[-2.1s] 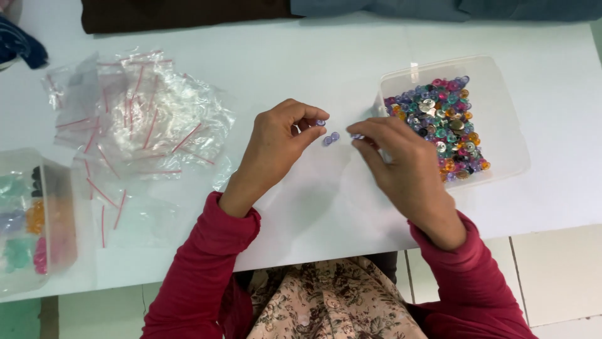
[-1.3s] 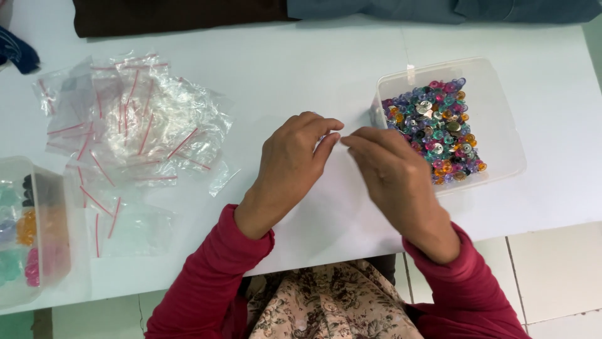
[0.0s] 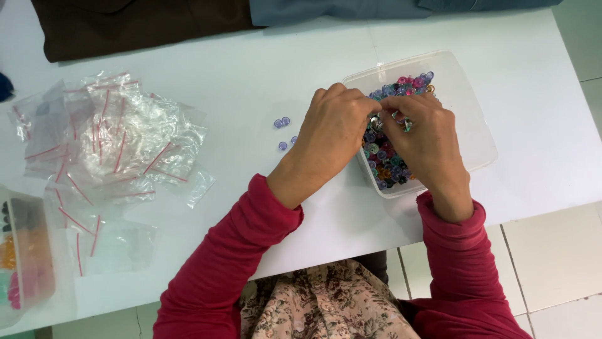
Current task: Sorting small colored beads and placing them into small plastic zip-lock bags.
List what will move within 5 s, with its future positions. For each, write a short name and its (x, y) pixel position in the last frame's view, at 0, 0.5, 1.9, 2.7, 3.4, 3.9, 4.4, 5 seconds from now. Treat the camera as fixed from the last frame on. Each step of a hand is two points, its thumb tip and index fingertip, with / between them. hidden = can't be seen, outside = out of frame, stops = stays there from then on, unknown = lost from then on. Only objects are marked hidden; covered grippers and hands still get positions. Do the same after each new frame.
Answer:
left hand: (362, 118)/(375, 111) (279, 136)/(285, 125) (365, 134)/(369, 134) (310, 142)/(315, 128) (279, 142)/(278, 126) (378, 153)/(384, 150) (370, 156)/(377, 160) (394, 112)/(394, 108)
right hand: (385, 114)/(382, 108) (297, 147)/(284, 143) (394, 124)/(387, 112) (339, 145)/(330, 133) (294, 141)/(287, 135) (405, 132)/(399, 125) (403, 132)/(400, 126) (408, 102)/(407, 98)

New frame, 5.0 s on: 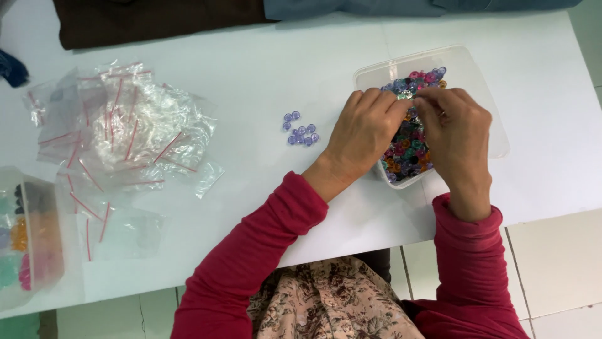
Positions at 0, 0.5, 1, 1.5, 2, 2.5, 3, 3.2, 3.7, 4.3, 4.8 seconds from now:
small clear zip-lock bag with red strip: (188, 169) (188, 169) (188, 169) (188, 169) (188, 169) (212, 167) (290, 119) (286, 129) (282, 134) (288, 133) (279, 140)
left hand: (404, 107)/(404, 104) (312, 111)/(314, 103) (274, 132)/(284, 122) (181, 208)/(188, 192) (170, 211)/(175, 200) (182, 158)/(190, 165) (278, 121)/(271, 126) (274, 129)/(265, 138) (264, 125)/(255, 144) (291, 139)/(272, 130) (298, 160)/(284, 112)
right hand: (419, 98)/(418, 94) (355, 130)/(355, 121) (314, 121)/(305, 111) (204, 181)/(199, 176) (202, 185)/(202, 184) (215, 197)/(207, 195) (307, 108)/(301, 97) (293, 125)/(288, 118) (287, 132)/(283, 129) (279, 145)/(280, 144) (278, 149)/(281, 149)

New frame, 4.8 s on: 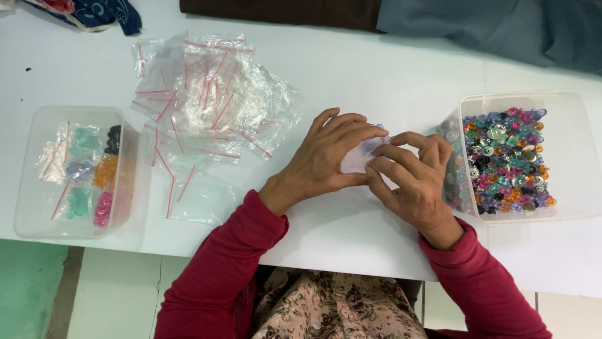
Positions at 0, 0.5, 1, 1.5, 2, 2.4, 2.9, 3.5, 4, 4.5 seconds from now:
small clear zip-lock bag with red strip: (359, 154) (347, 133) (350, 144) (347, 141) (351, 144) (346, 126) (353, 143) (354, 147) (355, 140) (351, 129)
left hand: (378, 180)/(382, 132) (363, 155)/(360, 109) (362, 163)/(362, 125) (360, 159)/(358, 122) (369, 164)/(366, 123) (365, 151)/(358, 102) (366, 163)/(363, 122) (370, 168)/(365, 128) (369, 162)/(365, 118) (367, 149)/(357, 105)
right hand: (367, 166)/(370, 166) (399, 131)/(393, 119) (375, 131)/(370, 125) (382, 134)/(378, 124) (376, 145)/(371, 133) (393, 130)/(381, 124) (388, 138)/(382, 131) (377, 142)/(374, 131) (388, 135)/(383, 126) (399, 146)/(386, 134)

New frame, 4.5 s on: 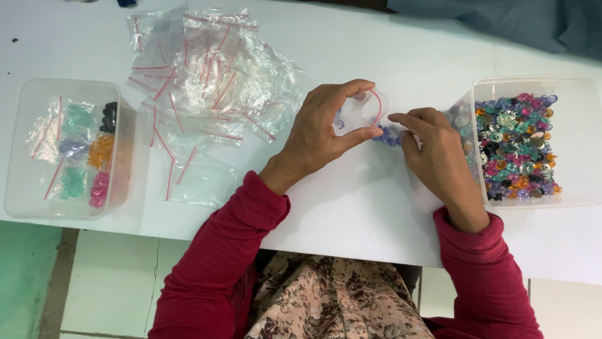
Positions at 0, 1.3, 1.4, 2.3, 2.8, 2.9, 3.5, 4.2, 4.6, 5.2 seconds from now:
small clear zip-lock bag with red strip: (359, 112) (362, 134) (362, 135) (355, 112) (359, 135) (359, 135) (357, 111) (359, 135) (362, 134) (358, 118)
bunch of translucent purple beads: (388, 137) (381, 130) (383, 130) (347, 120) (367, 130) (367, 130) (348, 120) (358, 130) (363, 134) (347, 128)
left hand: (376, 132)/(368, 85) (373, 153)/(374, 112) (377, 154)/(377, 113) (374, 130)/(367, 79) (368, 151)/(373, 113) (368, 152)/(373, 113) (373, 134)/(371, 84) (371, 153)/(374, 113) (374, 152)/(376, 110) (375, 140)/(374, 91)
right hand: (408, 131)/(394, 118) (390, 136)/(387, 124) (384, 139)/(381, 125) (380, 142)/(386, 115) (396, 135)/(393, 126) (393, 132)/(391, 122) (390, 131)/(379, 110) (396, 127)/(387, 117) (386, 132)/(384, 113) (388, 127)/(385, 112)

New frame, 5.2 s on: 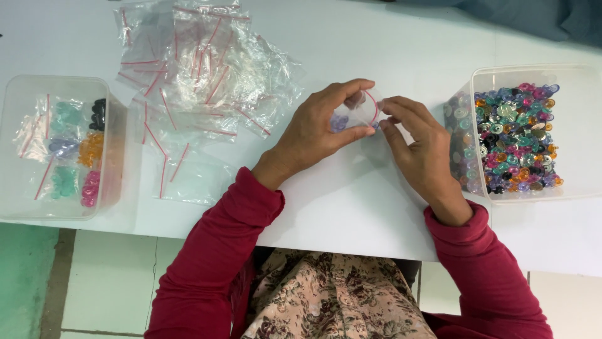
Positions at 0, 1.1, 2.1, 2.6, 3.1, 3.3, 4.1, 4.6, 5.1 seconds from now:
small clear zip-lock bag with red strip: (354, 112) (357, 130) (362, 133) (375, 119) (386, 112) (387, 105) (387, 111) stops
bunch of translucent purple beads: (340, 122) hidden (351, 141) (359, 125) (371, 128) (371, 123) (369, 130) (367, 131) (359, 128)
left hand: (372, 134)/(370, 84) (370, 148)/(374, 104) (378, 160)/(387, 107) (371, 129)/(372, 102) (362, 119)/(367, 118) (362, 117)/(368, 111) (367, 142)/(373, 104) (370, 144)/(376, 105) (367, 139)/(374, 104)
right hand: (385, 121)/(382, 105) (386, 126)/(376, 110) (384, 139)/(380, 138) (391, 119)/(398, 110) (387, 125)/(416, 78) (375, 126)/(384, 114) (379, 122)/(383, 110) (377, 121)/(377, 122) (364, 136)/(368, 124)

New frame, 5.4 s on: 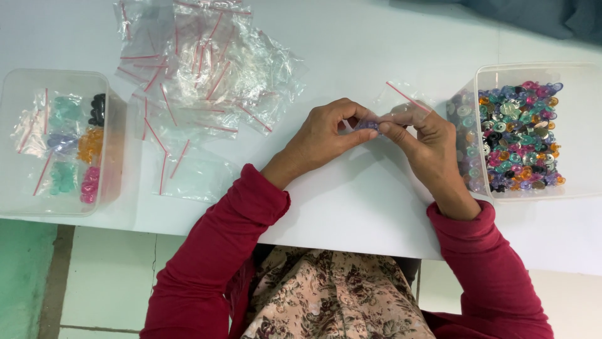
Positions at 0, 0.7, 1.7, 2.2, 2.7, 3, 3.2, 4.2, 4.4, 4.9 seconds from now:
small clear zip-lock bag with red strip: (393, 107) (389, 112) (387, 107) (381, 106) (381, 105) (380, 104) (383, 108) (386, 120) (385, 119) (381, 109)
bunch of translucent purple beads: (368, 125) (375, 135) (374, 131) (374, 131) (368, 132) (371, 125) (368, 129) (361, 132) (362, 135) (366, 130)
left hand: (375, 138)/(375, 120) (371, 122)/(369, 121) (373, 118)/(365, 121) (374, 126)/(368, 125) (371, 117)/(363, 125) (368, 115)/(363, 114) (370, 119)/(367, 116) (367, 105)/(375, 97) (374, 119)/(374, 95) (367, 119)/(367, 113)
right hand: (381, 124)/(384, 118) (385, 119)/(387, 120) (389, 121)/(390, 123) (380, 125)/(383, 123) (381, 124)/(387, 125) (378, 123)/(384, 118) (370, 129)/(378, 117) (366, 131)/(371, 132) (368, 133)/(376, 135) (376, 123)/(378, 124)

